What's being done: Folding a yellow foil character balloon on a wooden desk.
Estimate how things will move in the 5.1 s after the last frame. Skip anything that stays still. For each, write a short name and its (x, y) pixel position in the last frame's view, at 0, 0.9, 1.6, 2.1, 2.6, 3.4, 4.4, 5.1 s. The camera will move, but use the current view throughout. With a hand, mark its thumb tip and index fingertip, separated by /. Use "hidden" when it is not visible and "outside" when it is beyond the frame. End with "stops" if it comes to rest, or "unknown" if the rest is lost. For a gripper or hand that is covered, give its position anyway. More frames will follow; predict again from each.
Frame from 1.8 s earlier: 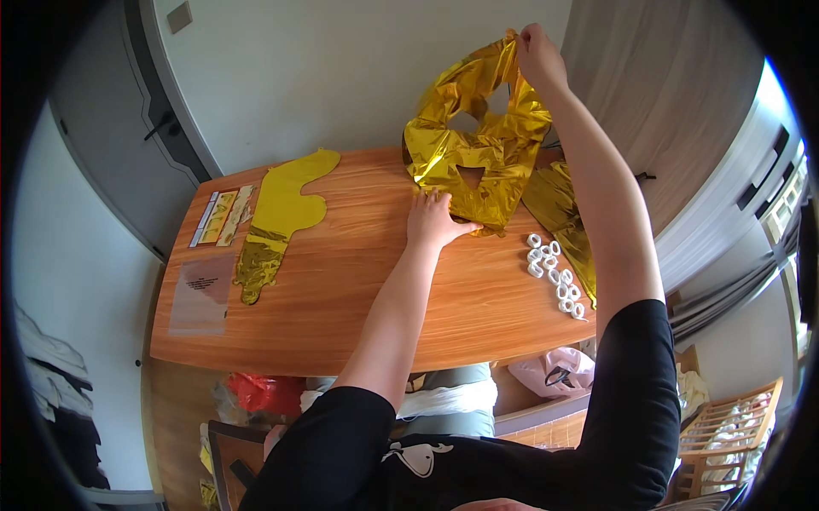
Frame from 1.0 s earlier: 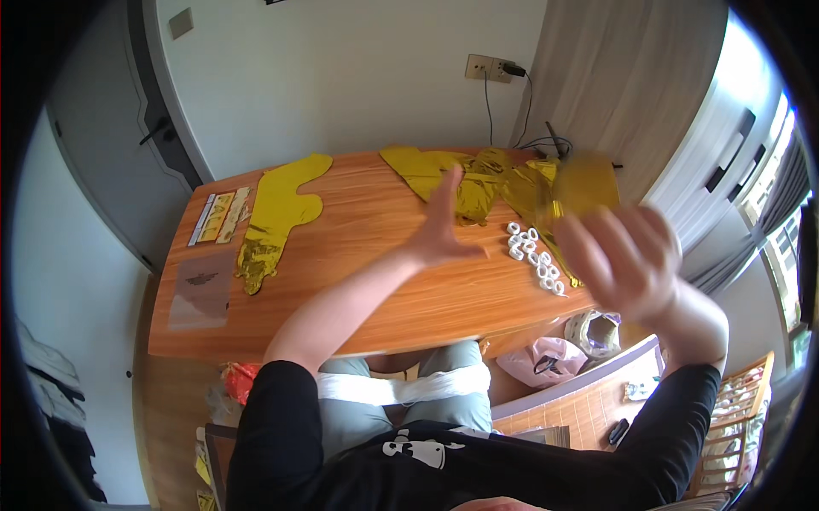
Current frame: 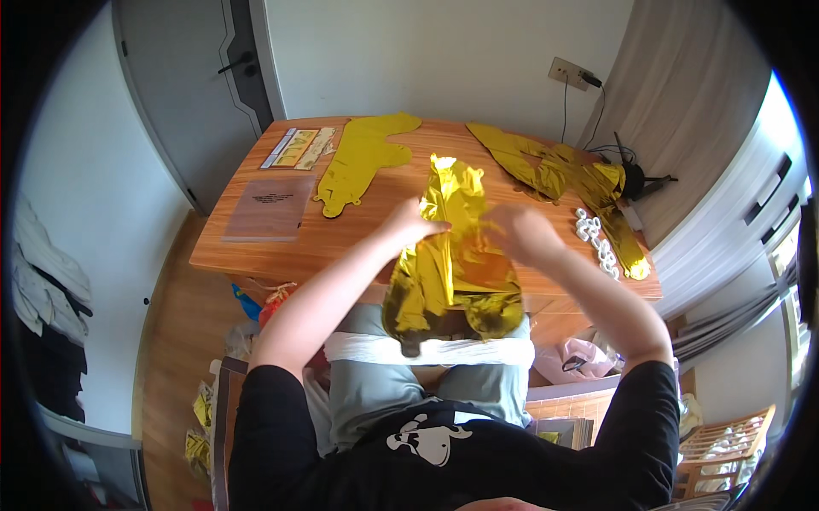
gold foil letter A balloon: (453, 262) (432, 204) (412, 184) stops
gold foil letter F balloon: (362, 156) (362, 156) (370, 151) (373, 154) (498, 70) (498, 217) (474, 219) (453, 194)
left hand: (453, 228)/(445, 215) (348, 212)/(326, 187) (349, 215)/(328, 193) (338, 217)/(329, 213) (346, 214)/(335, 202) (372, 244)/(372, 222) stops
right hand: (489, 236)/(490, 215) (496, 233)/(492, 203) (343, 211)/(349, 203) (397, 134)/(391, 143) (511, 77)/(516, 70) (489, 305)/(475, 283) (463, 265)/(463, 224) (436, 248)/(439, 221)

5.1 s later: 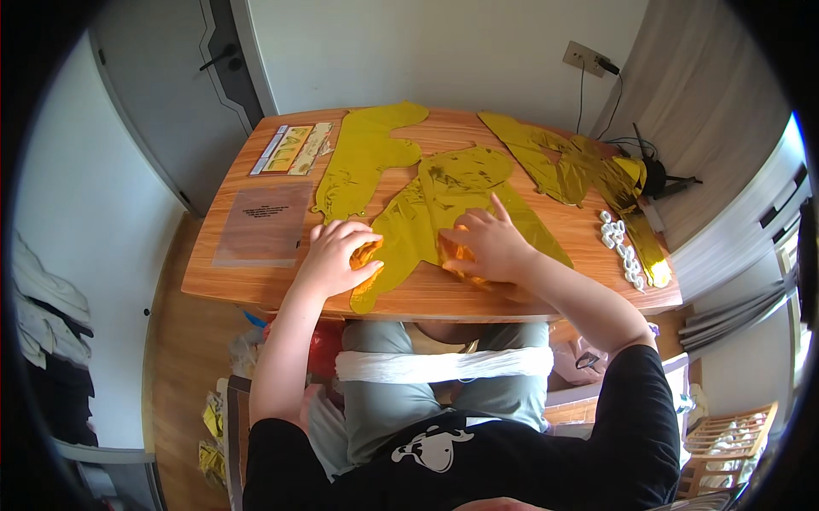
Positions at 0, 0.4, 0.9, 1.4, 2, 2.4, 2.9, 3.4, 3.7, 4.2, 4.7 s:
gold foil letter F balloon: (463, 198) (462, 218) (473, 230) (467, 237) (489, 253) (486, 264) (473, 288) (476, 251) stops
left hand: (376, 265)/(375, 240) (374, 265)/(373, 238) (373, 263)/(370, 238) (384, 255)/(383, 235) (456, 234)/(442, 193) (446, 238)/(436, 196) (435, 245)/(421, 205) (453, 234)/(443, 195) (454, 207)/(438, 172) (439, 219)/(429, 185) (435, 219)/(423, 180)
right hand: (449, 264)/(449, 232) (434, 271)/(448, 227) (457, 295)/(468, 252) (472, 315)/(487, 272) (498, 325)/(503, 311) (503, 320)/(504, 309) (498, 339)/(496, 324) (523, 318)/(532, 291) (524, 314)/(530, 290) stops

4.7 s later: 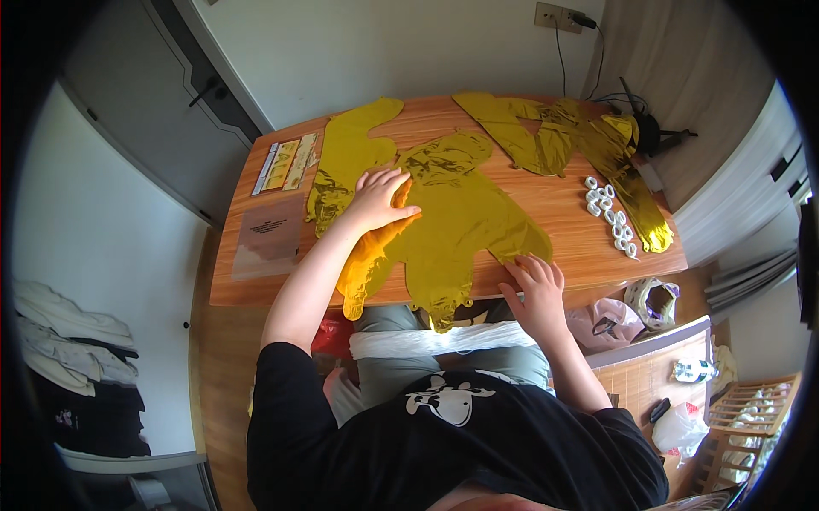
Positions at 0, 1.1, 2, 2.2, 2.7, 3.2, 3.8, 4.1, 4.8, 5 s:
gold foil letter L balloon: (628, 183) (628, 183) (631, 171) (629, 172) (628, 171) (627, 168) (636, 166) (637, 158) (744, 162) (694, 247)
left hand: (418, 209)/(404, 173) (528, 217)/(540, 191) (639, 214)/(635, 211) (638, 218)/(635, 214) (636, 219)/(634, 216) (637, 214)/(637, 209) (647, 203)/(647, 194) (632, 211)/(623, 195) (645, 125)/(673, 153) (620, 141)/(679, 194)
right hand: (507, 286)/(512, 263) (646, 234)/(647, 224) (639, 239)/(643, 229) (635, 238)/(638, 230) (636, 232)/(638, 228) (641, 212)/(644, 211) (663, 206)/(662, 203) (665, 164)/(664, 160) (764, 232)/(775, 233) (657, 374)/(653, 372)

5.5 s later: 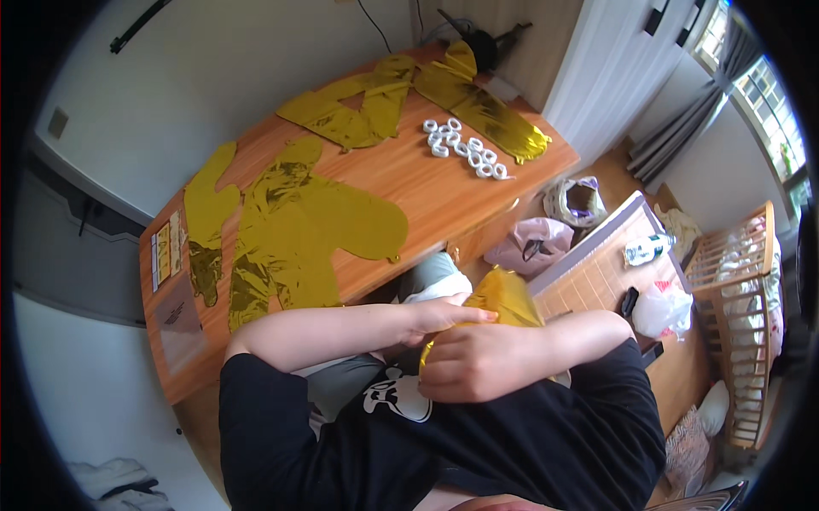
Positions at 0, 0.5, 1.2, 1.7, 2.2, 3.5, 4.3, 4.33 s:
gold foil letter L balloon: (496, 313) (424, 377) (421, 248) (434, 215) (434, 226) (433, 240) (422, 363) (407, 360)
left hand: (497, 316)/(489, 303) (456, 324)/(458, 265) (384, 323)/(378, 280) (342, 257)/(337, 236) (350, 264)/(340, 239) (358, 274)/(341, 258) (338, 405)/(313, 409) (327, 405)/(300, 411)
right hand: (449, 393)/(453, 383) (537, 403)/(492, 372) (500, 209)/(488, 180) (489, 210)/(495, 179) (516, 200)/(512, 169) (552, 163)/(541, 165) (648, 237)/(633, 221) (648, 216)/(628, 199)

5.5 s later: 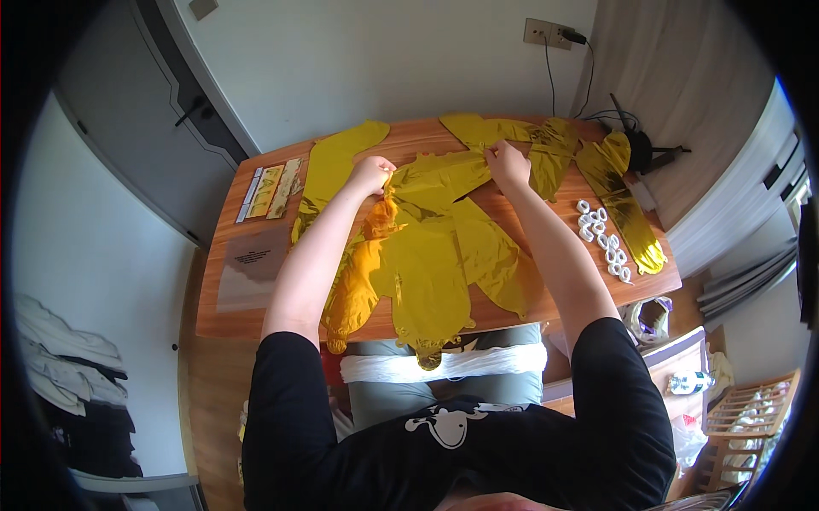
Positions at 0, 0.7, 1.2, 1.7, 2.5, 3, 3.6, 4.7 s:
gold foil letter L balloon: (442, 179) (441, 182) (440, 184) (440, 184) (440, 184) (440, 184) (440, 184) (459, 178)
left hand: (391, 172)/(395, 171) (395, 174)/(394, 172) (373, 223)/(376, 208) (389, 253)/(384, 219) (408, 265)/(403, 216) stops
right hand: (487, 152)/(494, 153) (487, 154)/(498, 155) (489, 233)/(485, 214) (493, 251)/(484, 224) (494, 251)/(487, 224) (493, 252)/(486, 227) (496, 250)/(486, 224) (484, 157)/(505, 152)

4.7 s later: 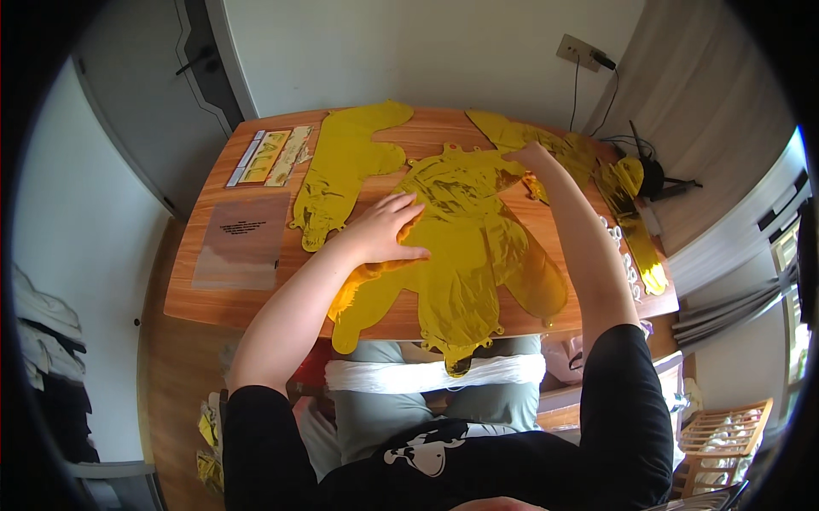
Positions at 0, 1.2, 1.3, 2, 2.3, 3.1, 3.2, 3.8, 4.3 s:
gold foil letter A balloon: (450, 249) (450, 249) (450, 249) (450, 249) (450, 249) (450, 249) (452, 250) (430, 261) (431, 263)
gold foil letter L balloon: (473, 175) (440, 174) (446, 171) (425, 178) (432, 177) stops
right hand: (499, 158)/(518, 157) (461, 146)/(461, 139) (465, 160)/(464, 149) (433, 175)/(446, 149) (430, 173)/(445, 145) (545, 273)/(551, 263) (545, 261)/(544, 259) (470, 246)/(462, 231) (463, 229)/(471, 196)

